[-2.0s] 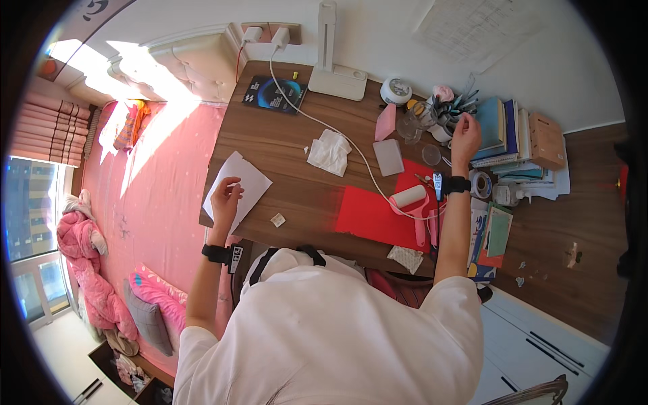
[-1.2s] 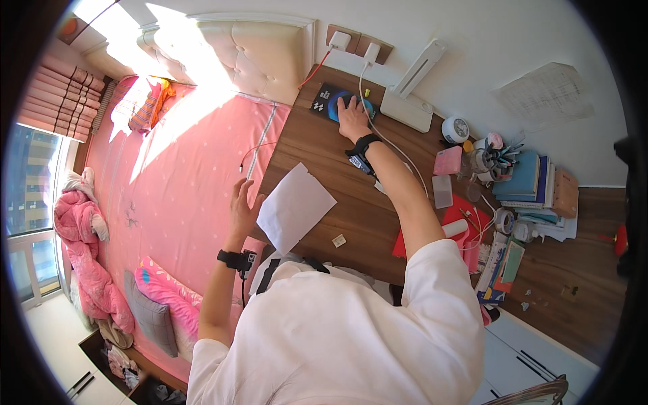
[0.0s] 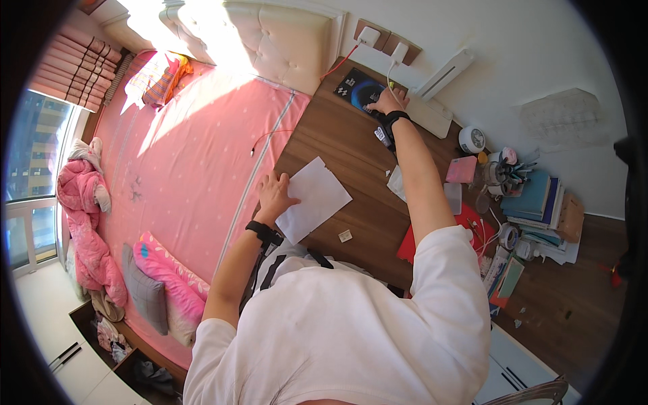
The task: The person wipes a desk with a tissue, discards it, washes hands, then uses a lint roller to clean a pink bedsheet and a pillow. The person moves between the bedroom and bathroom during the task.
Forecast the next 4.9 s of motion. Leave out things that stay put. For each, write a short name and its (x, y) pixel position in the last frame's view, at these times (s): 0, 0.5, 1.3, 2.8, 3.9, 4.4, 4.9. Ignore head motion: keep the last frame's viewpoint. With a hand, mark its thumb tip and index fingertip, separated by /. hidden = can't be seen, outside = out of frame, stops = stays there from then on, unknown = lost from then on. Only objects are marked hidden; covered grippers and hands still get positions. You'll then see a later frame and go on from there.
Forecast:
white paper sheet: (314, 198) (314, 198) (324, 170) (241, 204) (239, 196) (250, 185) (262, 186)
black and blue flat package: (363, 92) (364, 91) (346, 131) hidden hidden hidden hidden
crumpled white tissue: (396, 183) (396, 183) (396, 183) (396, 183) (363, 64) (339, 95) (358, 109)
left hand: (296, 201)/(287, 181) (296, 199)/(289, 181) (308, 165)/(303, 158) (229, 213)/(233, 208) (225, 208)/(229, 203) (235, 196)/(241, 192) (245, 194)/(251, 191)
right hand: (369, 109)/(389, 93) (374, 101)/(389, 85) (344, 172)/(339, 164) (399, 215)/(405, 213) (368, 76)/(366, 67) (350, 103)/(339, 98) (367, 118)/(360, 110)

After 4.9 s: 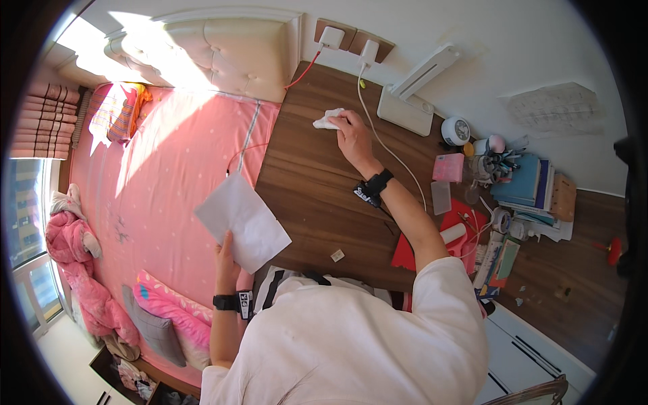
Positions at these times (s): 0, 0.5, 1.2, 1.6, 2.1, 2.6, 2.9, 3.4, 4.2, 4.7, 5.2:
white paper sheet: (243, 222) (238, 211) (234, 213) (244, 211) (245, 221) (243, 216) (240, 212) (234, 227) (287, 283) (304, 268) (306, 272)
crumpled white tissue: (329, 119) (339, 94) (355, 83) (350, 128) (370, 153) (371, 124) (351, 140) (367, 145) (332, 226) (315, 265) (355, 248)
small square beige wrapper: (337, 255) (337, 255) (337, 255) (337, 255) (337, 255) (337, 255) (337, 255) (337, 255) (337, 255) (326, 269) (315, 282)
left hand: (228, 232)/(234, 226) (223, 223)/(228, 218) (221, 224)/(225, 218) (227, 221)/(234, 215) (232, 235)/(236, 226) (227, 228)/(234, 221) (224, 223)/(229, 216) (221, 241)/(224, 233) (280, 292)/(276, 283) (303, 277)/(298, 268) (300, 281)/(296, 272)
right hand: (341, 128)/(333, 121) (347, 103)/(346, 96) (363, 88)/(365, 85) (354, 136)/(358, 127) (379, 161)/(377, 147) (379, 131)/(380, 119) (360, 143)/(353, 136) (377, 152)/(371, 144) (344, 226)/(334, 217) (331, 264)/(320, 256) (365, 248)/(359, 238)

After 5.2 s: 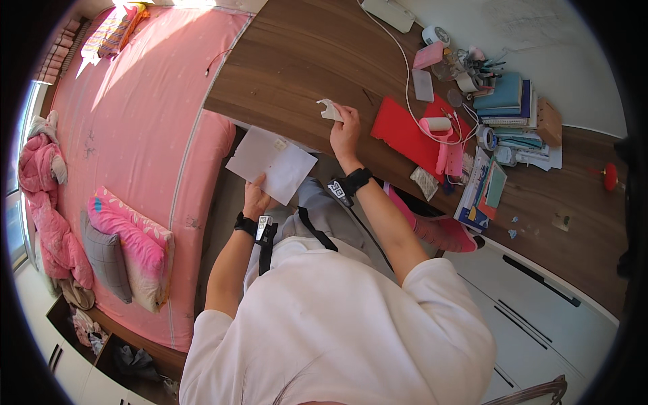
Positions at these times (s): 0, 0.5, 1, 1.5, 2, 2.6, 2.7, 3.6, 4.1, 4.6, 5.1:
white paper sheet: (271, 164) (270, 169) (274, 166) (267, 165) (260, 166) (241, 161) (245, 161) (240, 165) (249, 162) (268, 166) (269, 165)
crumpled white tissue: (330, 109) (392, 68) (319, 72) (278, 135) (295, 82) (245, 139) (248, 110) (216, 116) (314, 150) (404, 158) (314, 132)
small square beige wrapper: (279, 145) (281, 142) (279, 142) (274, 148) (259, 146) (245, 138) (243, 136) (258, 144) (266, 149) (292, 160) (296, 159)
left hand: (264, 173)/(260, 165) (262, 177)/(259, 169) (266, 175)/(264, 168) (263, 174)/(261, 166) (255, 178)/(250, 171) (244, 171)/(240, 164) (240, 172)/(236, 164) (236, 175)/(231, 168) (240, 173)/(238, 163) (258, 176)/(258, 164) (261, 174)/(261, 162)
right hand: (340, 118)/(335, 103) (394, 77)/(397, 69) (330, 82)/(324, 69) (297, 138)/(280, 124) (308, 88)/(293, 78) (260, 138)/(242, 133) (266, 114)/(248, 106) (222, 113)/(218, 110) (322, 161)/(316, 154) (405, 166)/(411, 160) (317, 143)/(319, 130)

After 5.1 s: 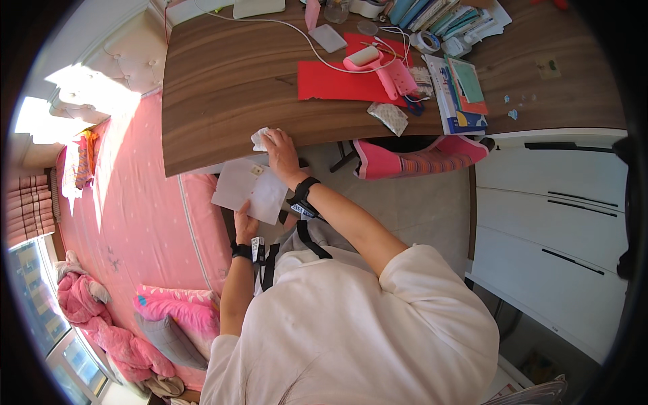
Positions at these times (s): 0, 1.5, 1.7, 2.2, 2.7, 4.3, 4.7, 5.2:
white paper sheet: (251, 189) (348, 205) (406, 229) (470, 292) (493, 311) (510, 337) (511, 338) (518, 335)
crumpled white tissue: (260, 140) (392, 213) (457, 243) (496, 312) (503, 329) (510, 344) (511, 346) (520, 343)
left hand: (249, 201)/(244, 191) (340, 214)/(340, 200) (398, 232)/(401, 219) (470, 290)/(471, 284) (495, 308)/(495, 305) (511, 335)/(510, 336) (513, 336)/(511, 336) (520, 333)/(518, 333)
right hand: (269, 147)/(263, 136) (402, 225)/(406, 210) (452, 254)/(465, 243) (499, 317)/(502, 309) (504, 333)/(506, 329) (509, 347)/(509, 345) (511, 348)/(510, 347) (520, 345)/(519, 344)

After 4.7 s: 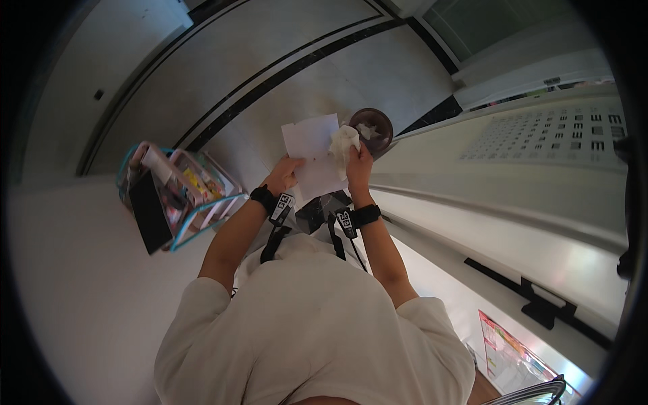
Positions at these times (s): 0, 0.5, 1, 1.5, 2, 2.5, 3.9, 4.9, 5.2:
white paper sheet: (315, 156) (310, 89) (238, 30) (137, 50) (86, 88) (53, 142) (38, 240) (30, 247) (27, 235)
black and blue flat package: hidden hidden hidden hidden hidden hidden (38, 251) (28, 241) (26, 238)
crumpled white tissue: (343, 145) (333, 71) (235, 1) (121, 39) (72, 85) (42, 146) (27, 243) (23, 248) hidden
left hand: (305, 162)/(310, 155) (297, 88)/(302, 85) (228, 35)/(231, 33) (133, 56)/(135, 54) (83, 93)/(85, 92) (53, 146)/(53, 151) (39, 244)/(40, 245) (31, 251)/(31, 250) (27, 238)/(28, 236)
right hand: (352, 148)/(351, 141) (339, 70)/(339, 67) outside (124, 31)/(122, 36) (72, 78)/(71, 84) (40, 142)/(41, 145) (25, 241)/(26, 244) (22, 246)/(23, 247) unknown

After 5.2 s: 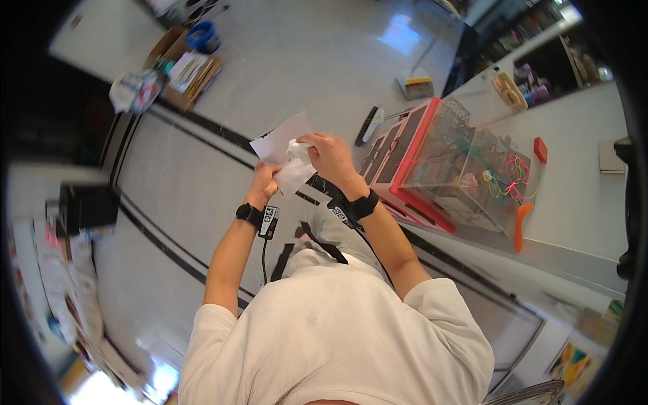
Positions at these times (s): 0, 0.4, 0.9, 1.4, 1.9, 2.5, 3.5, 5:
white paper sheet: (285, 154) (332, 82) (391, 71) (415, 88) (421, 112) (428, 135) hidden hidden
black and blue flat package: (263, 137) (328, 61) (399, 59) hidden hidden (425, 133) (420, 131) (457, 108)
crumpled white tissue: (298, 151) (354, 63) (415, 62) (435, 98) (419, 104) (408, 105) (405, 107) (436, 107)
left hand: (281, 165)/(279, 152) (326, 87)/(328, 79) (383, 65)/(388, 63) (412, 77)/(417, 79) (426, 104)/(430, 110) (432, 125)/(433, 132) (414, 125)/(415, 132) (444, 104)/(449, 109)
right hand: (313, 146)/(302, 143) (366, 67)/(361, 60) (419, 70)/(421, 64) (435, 104)/(443, 102) (416, 107)/(424, 109) (404, 107)/(412, 110) (402, 110)/(408, 112) (437, 110)/(439, 113)

